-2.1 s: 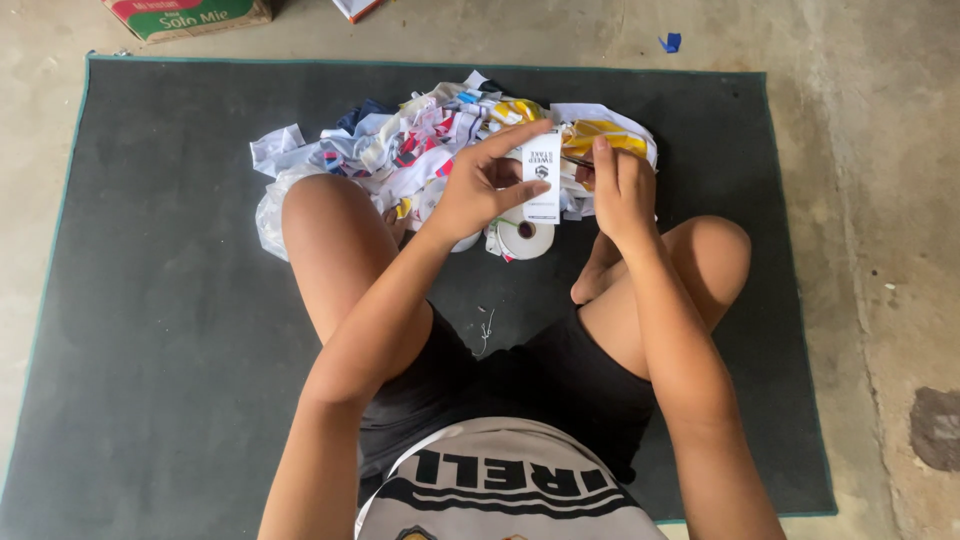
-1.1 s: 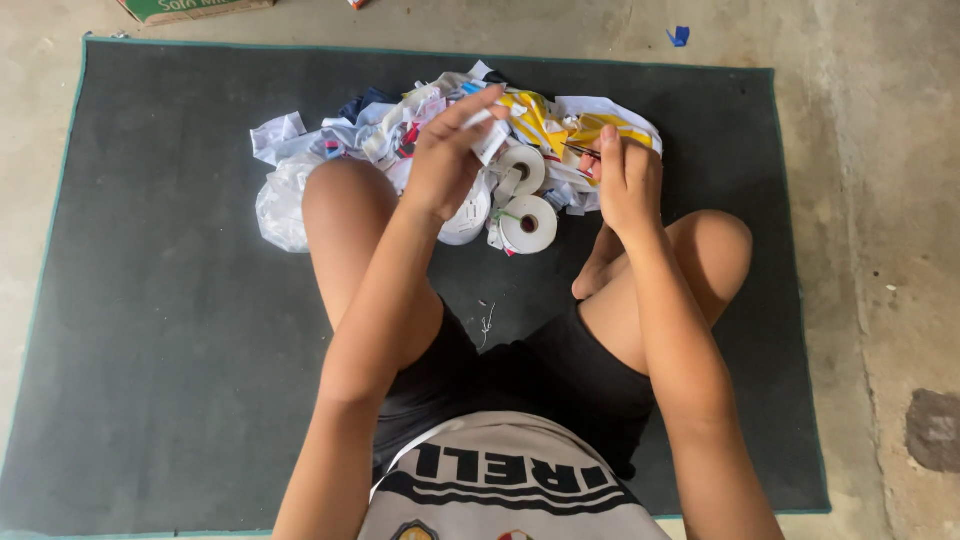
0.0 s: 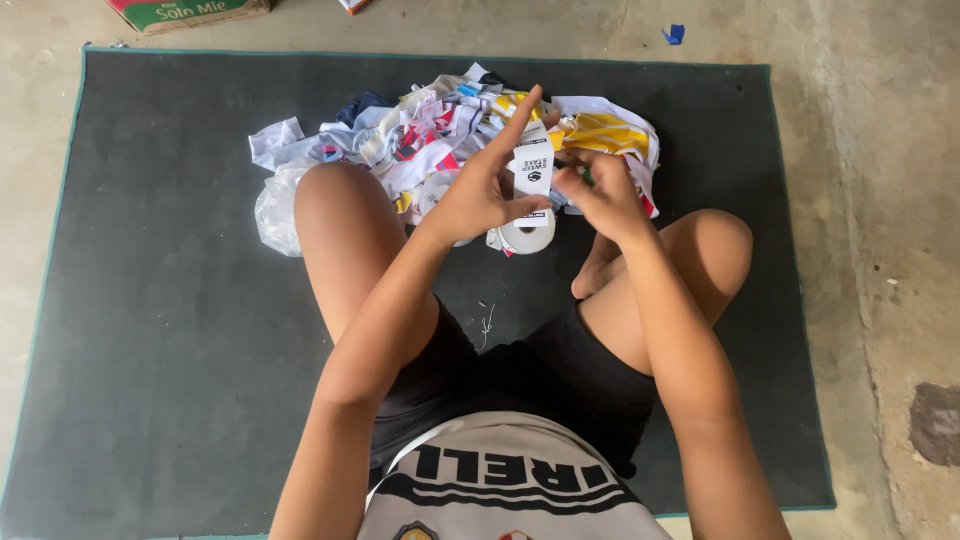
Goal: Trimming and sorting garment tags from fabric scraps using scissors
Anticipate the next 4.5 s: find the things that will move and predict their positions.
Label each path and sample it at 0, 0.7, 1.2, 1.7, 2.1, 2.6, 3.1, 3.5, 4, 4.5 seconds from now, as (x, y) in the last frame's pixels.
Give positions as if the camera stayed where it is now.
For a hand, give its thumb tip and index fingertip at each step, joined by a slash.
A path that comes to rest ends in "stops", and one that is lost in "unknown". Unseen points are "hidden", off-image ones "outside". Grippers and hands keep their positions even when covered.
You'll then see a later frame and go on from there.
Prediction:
small thread-snip scissors: (576, 168) (574, 175) (577, 165) (571, 170) (573, 169) (577, 161) (588, 158) (591, 156) (586, 165) (569, 174)
white printed garment tag strip: (533, 174) (537, 169) (529, 173) (521, 167) (522, 167) (513, 160) (492, 148) (525, 160) (529, 180) (536, 183)
left hand: (548, 206)/(535, 90) (550, 170)/(543, 103) (537, 158)/(542, 131) (539, 161)/(545, 123) (539, 180)/(542, 142) (529, 160)/(517, 95) (482, 107)/(508, 133) (504, 142)/(519, 115) (533, 172)/(534, 128) (552, 180)/(553, 143)
right hand: (555, 169)/(548, 166) (527, 176)/(551, 184) (543, 161)/(560, 173) (541, 170)/(549, 169) (554, 170)/(560, 166) (563, 166)/(571, 158) (574, 162)/(582, 160) (577, 159)/(586, 160) (576, 165)/(580, 155) (569, 172)/(567, 163)

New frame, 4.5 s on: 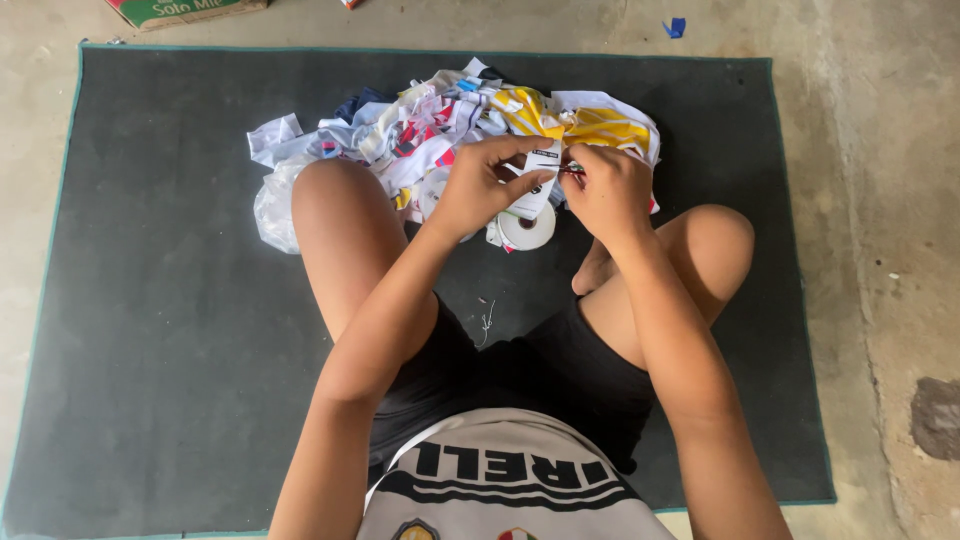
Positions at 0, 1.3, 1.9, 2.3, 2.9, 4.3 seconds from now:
white printed garment tag strip: (535, 179) (534, 182) (534, 183) (534, 187) (533, 191) (534, 200)
left hand: (551, 176)/(552, 139) (545, 170)/(546, 140) (546, 172)/(547, 140) (546, 174)/(546, 141) (546, 175)/(548, 145) (547, 182)/(551, 166)

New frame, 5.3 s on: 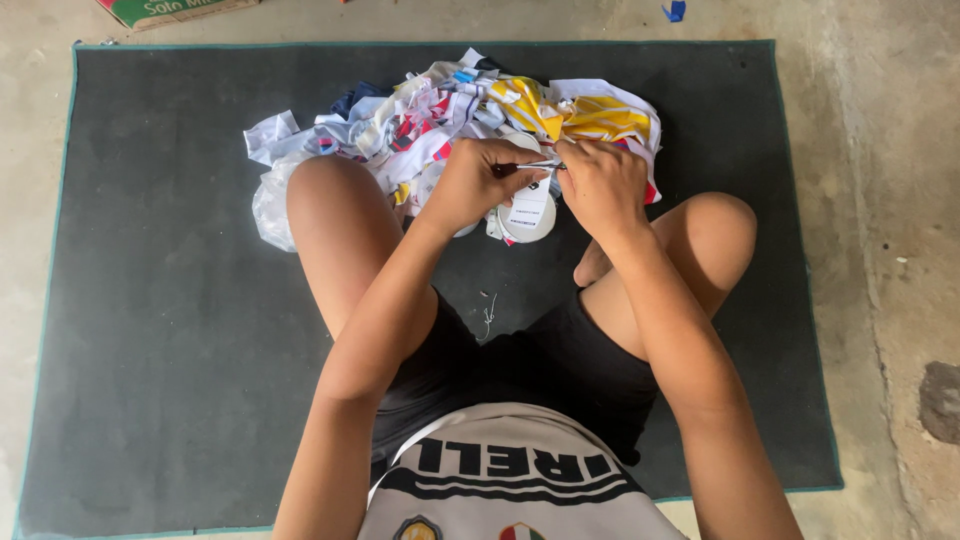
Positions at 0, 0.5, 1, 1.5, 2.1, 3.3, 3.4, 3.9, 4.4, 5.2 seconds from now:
small thread-snip scissors: (555, 165) (554, 167) (591, 149) (594, 146) (625, 167) (617, 150) (619, 150) (608, 144) (595, 150) (568, 163)
white printed garment tag strip: (530, 192) (528, 194) (528, 188) (535, 176) (580, 140) (568, 114) (568, 115) (553, 127) (527, 128) (535, 149)
single white garment tag: hidden hidden hidden hidden (495, 175) (436, 176) (435, 174) hidden hidden hidden
left hand: (543, 177)/(545, 159) (542, 179)/(545, 161) (538, 169)/(542, 146) (535, 165)/(535, 137) (497, 148)/(499, 133) (434, 189)/(417, 179) (435, 183)/(417, 174) (553, 123)/(556, 61) (528, 127)/(534, 99) (536, 150)/(544, 127)
right hand: (566, 163)/(558, 152) (568, 165)/(556, 142) (576, 143)/(574, 135) (565, 152)/(556, 136) (609, 136)/(595, 110) (590, 128)/(598, 94) (588, 127)/(598, 94) (576, 133)/(571, 100) (582, 140)/(577, 117) (569, 145)/(561, 148)

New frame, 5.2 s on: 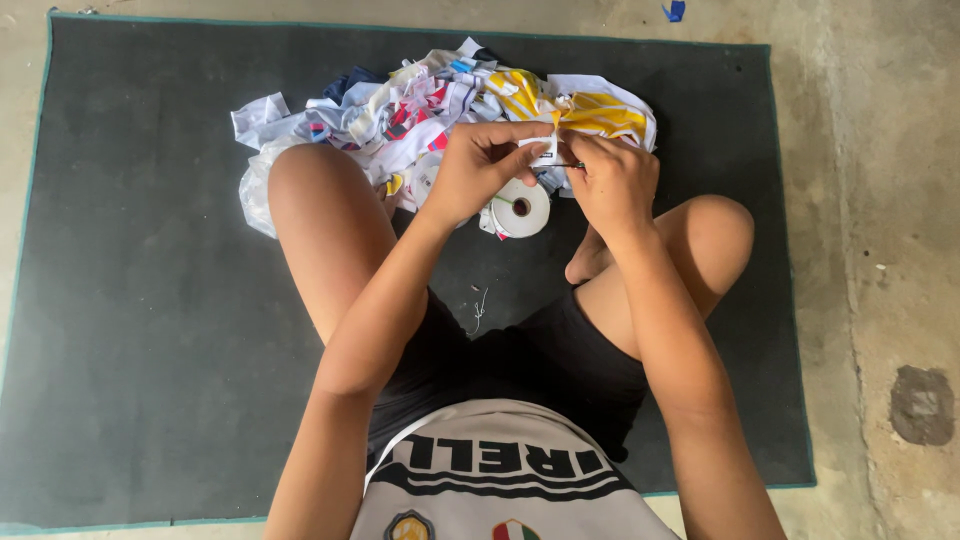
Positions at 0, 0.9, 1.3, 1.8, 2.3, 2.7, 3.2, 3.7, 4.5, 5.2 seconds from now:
left hand: (542, 152)/(552, 128) (542, 152)/(552, 132) (540, 151)/(552, 131) (539, 142)/(549, 125) (546, 147)/(556, 132) (547, 149)/(556, 135) (543, 146)/(543, 170) (545, 150)/(556, 137) stops
right hand: (573, 147)/(566, 149) (572, 149)/(571, 161) (569, 149)/(570, 165) (568, 152)/(573, 167) (572, 157)/(579, 174) stops

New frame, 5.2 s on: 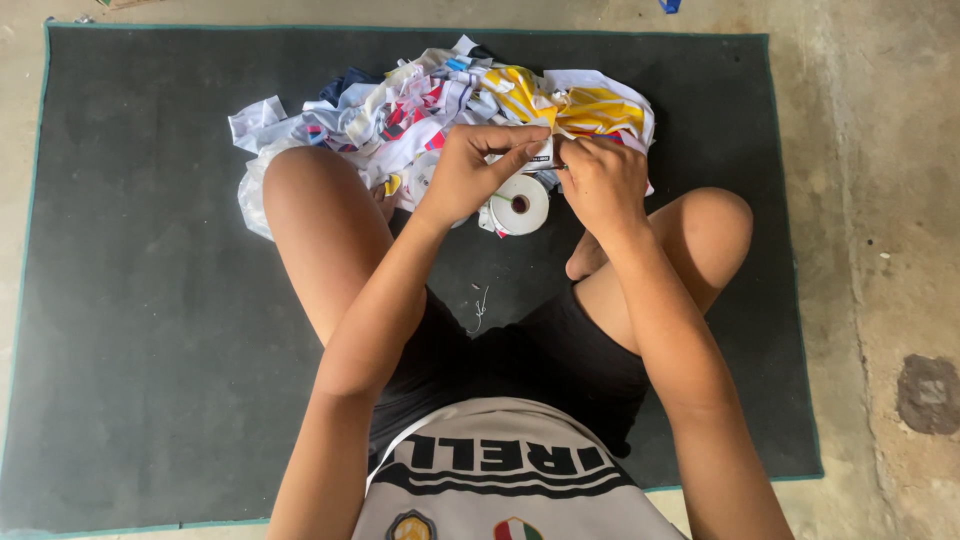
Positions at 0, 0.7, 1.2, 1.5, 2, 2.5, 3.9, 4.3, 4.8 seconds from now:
small thread-snip scissors: (558, 165) (556, 168) (557, 169) (557, 168) (556, 168) (556, 170) (610, 141) (632, 131) (650, 132)
white printed garment tag strip: (540, 153) (539, 155) (540, 154) (538, 155) (539, 154) (539, 154) (548, 155) (552, 156) (572, 149)
left hand: (537, 147)/(549, 130) (537, 147)/(548, 133) (539, 143)/(550, 131) (535, 145)/(548, 128) (534, 147)/(547, 129) (534, 149)/(547, 133) (541, 152)/(555, 135) (548, 187)/(566, 171) (548, 217)/(568, 200)
right hand: (570, 159)/(573, 170) (569, 162)/(572, 172) (569, 162)/(574, 175) (568, 160)/(573, 173) (569, 158)/(573, 171) (570, 162)/(573, 173) (574, 141)/(559, 108) (596, 124)/(576, 105) (599, 121)/(595, 101)

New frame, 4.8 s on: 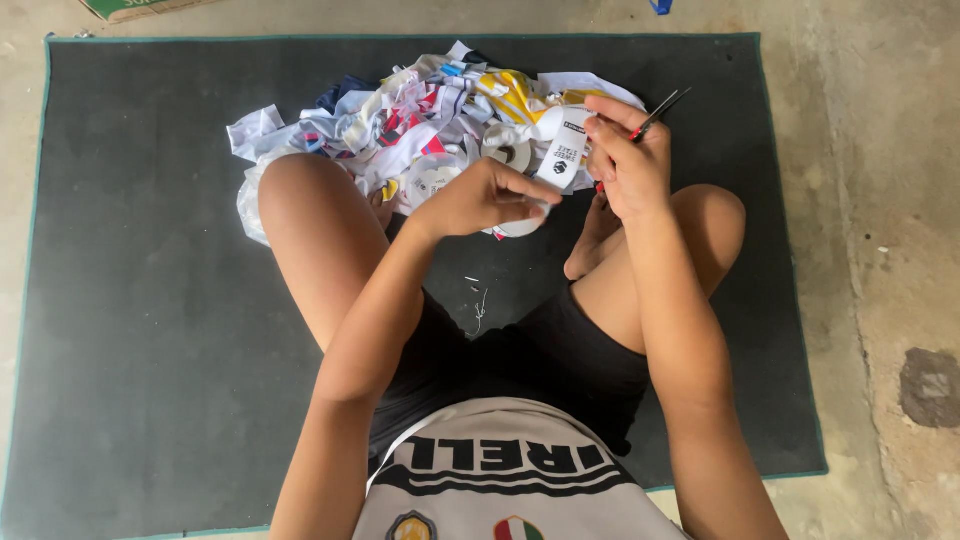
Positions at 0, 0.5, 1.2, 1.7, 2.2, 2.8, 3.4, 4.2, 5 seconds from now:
small thread-snip scissors: (641, 131) (627, 130) (611, 147) (571, 158) (564, 161) stops
white printed garment tag strip: (564, 150) (557, 141) (522, 180) (530, 178) stops
left hand: (541, 217)/(560, 199) (540, 166)/(545, 131) (529, 161)/(547, 117) (534, 188)/(551, 127) stops
right hand: (590, 122)/(585, 102) (573, 129)/(572, 111) (565, 128)/(568, 111) (574, 151)/(566, 140) (570, 154)/(560, 146) (573, 158)/(567, 154) (569, 150)/(562, 152) stops

